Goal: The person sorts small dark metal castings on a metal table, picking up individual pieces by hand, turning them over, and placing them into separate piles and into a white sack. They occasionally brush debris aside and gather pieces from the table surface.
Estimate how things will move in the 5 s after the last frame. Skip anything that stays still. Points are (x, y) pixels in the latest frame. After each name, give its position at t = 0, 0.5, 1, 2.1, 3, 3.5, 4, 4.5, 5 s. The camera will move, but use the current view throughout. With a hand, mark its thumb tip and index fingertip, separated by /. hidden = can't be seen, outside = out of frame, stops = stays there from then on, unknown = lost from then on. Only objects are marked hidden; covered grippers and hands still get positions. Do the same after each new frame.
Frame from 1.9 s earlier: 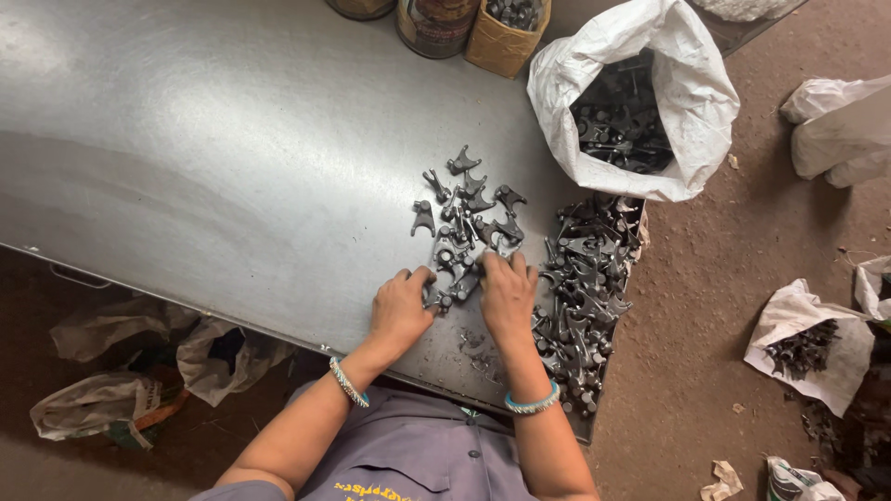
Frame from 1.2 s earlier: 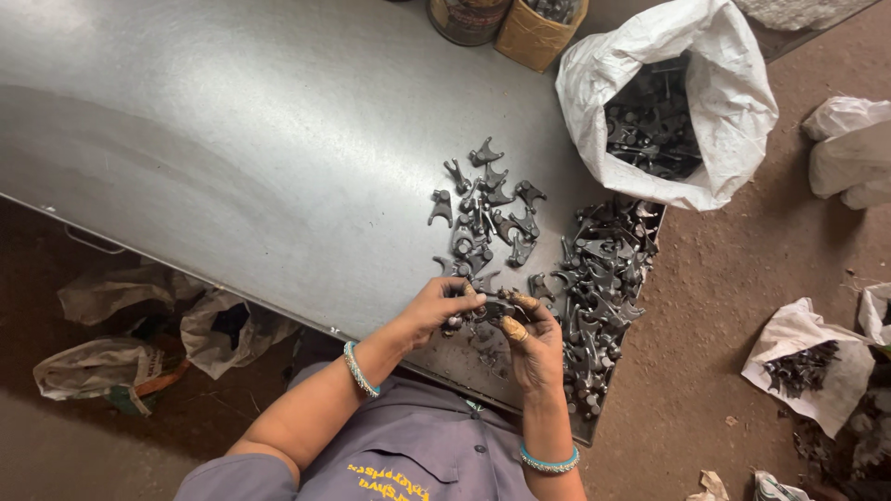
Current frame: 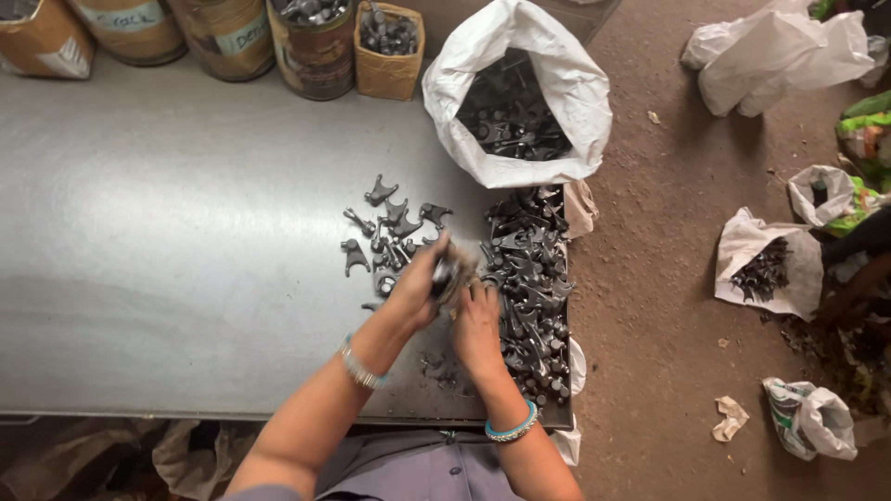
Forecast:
dark metal fork casting: hidden (455, 308) (431, 325) hidden hidden hidden hidden hidden hidden
dark metal fork casting: hidden hidden hidden (422, 345) (449, 329) (377, 345) (388, 343) (405, 331) hidden
dark metal fork casting: hidden hidden hidden hidden hidden (419, 330) (441, 322) (426, 312) hidden
dark metal fork casting: hidden hidden (400, 295) (400, 295) (400, 295) (400, 295) (400, 295) (400, 295) (410, 312)
left hand: (441, 226)/(459, 252) (467, 228)/(466, 206) (414, 325)/(418, 322) (389, 330)/(374, 297) (423, 337)/(415, 328) (380, 309)/(388, 316) (390, 312)/(397, 320) (404, 292)/(417, 298) (500, 171)/(479, 139)
right hand: (458, 310)/(460, 281) (443, 325)/(452, 296) (452, 336)/(455, 314) (447, 352)/(437, 332) (473, 330)/(470, 325) (418, 349)/(429, 317) (459, 324)/(454, 316) (435, 306)/(439, 296) (404, 326)/(415, 290)

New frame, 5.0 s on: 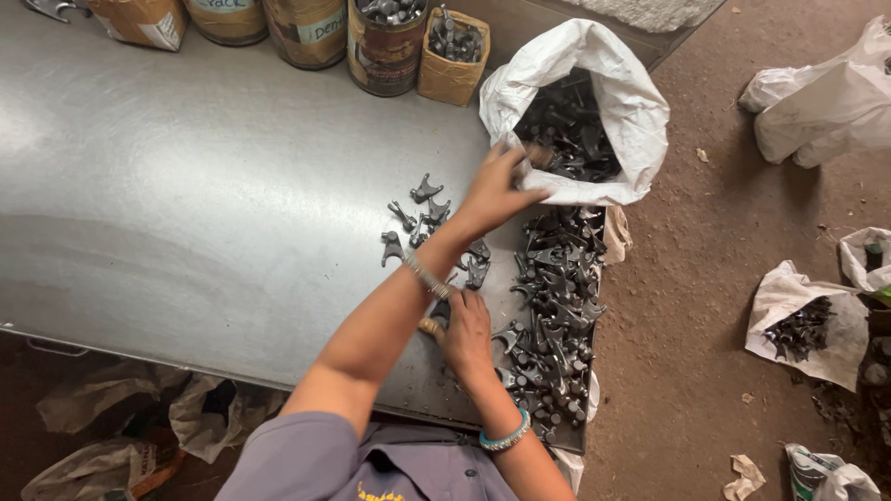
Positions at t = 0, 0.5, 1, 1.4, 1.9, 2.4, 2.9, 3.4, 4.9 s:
dark metal fork casting: (441, 312) (426, 360) (464, 346) (457, 345) (450, 348) (402, 342) (404, 344) (406, 345) (372, 326)
dark metal fork casting: (391, 248) (399, 248) (427, 318) (426, 318) (426, 318) (426, 318) (426, 318) hidden (376, 320)
dark metal fork casting: (392, 290) (392, 290) (392, 290) (392, 290) (392, 290) (412, 296) (446, 327) (386, 330) (347, 321)
left hand: (549, 187)/(532, 153) (408, 295)/(413, 230) (432, 352)/(425, 286) (449, 345)/(449, 334) (441, 328)/(437, 346) (410, 299)/(418, 309) (416, 295)/(413, 311) (401, 297)/(430, 321) (367, 283)/(386, 299)
right hand: (430, 326)/(446, 292) (423, 371)/(425, 350) (493, 351)/(496, 323) (482, 347)/(483, 327) (480, 342)/(470, 348) (444, 325)/(455, 294) (498, 332)/(493, 334) (458, 339)/(457, 322) (443, 340)/(449, 307)

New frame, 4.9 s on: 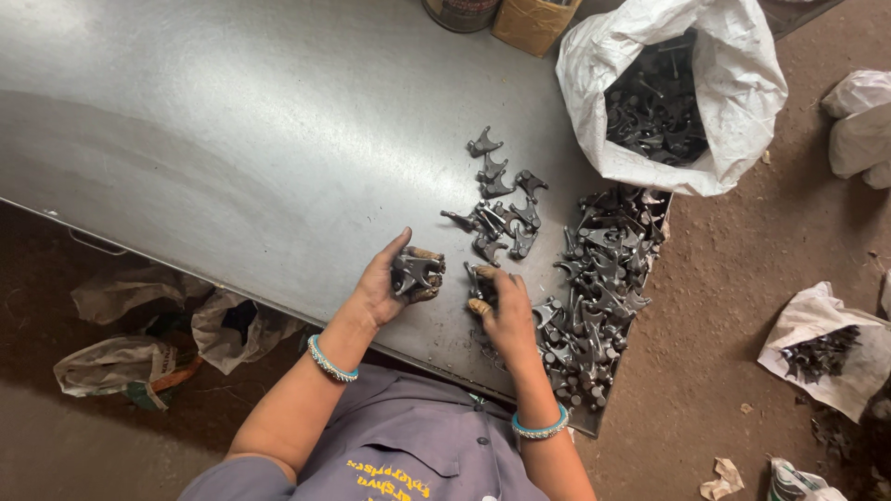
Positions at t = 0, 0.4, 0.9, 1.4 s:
dark metal fork casting: (412, 277) (422, 292) (444, 307) (433, 307)
dark metal fork casting: (414, 271) (423, 290) (447, 303) (434, 304)
dark metal fork casting: (414, 274) (423, 292) (446, 306) (435, 307)
dark metal fork casting: (480, 284) (494, 305) (487, 299) (446, 296)
left hand: (407, 231)/(424, 251) (435, 246)/(455, 262) (460, 268)/(476, 284) (450, 267)/(459, 279)
right hand: (474, 303)/(485, 270) (518, 306)/(511, 285) (530, 296)/(518, 299) (491, 268)/(501, 247)

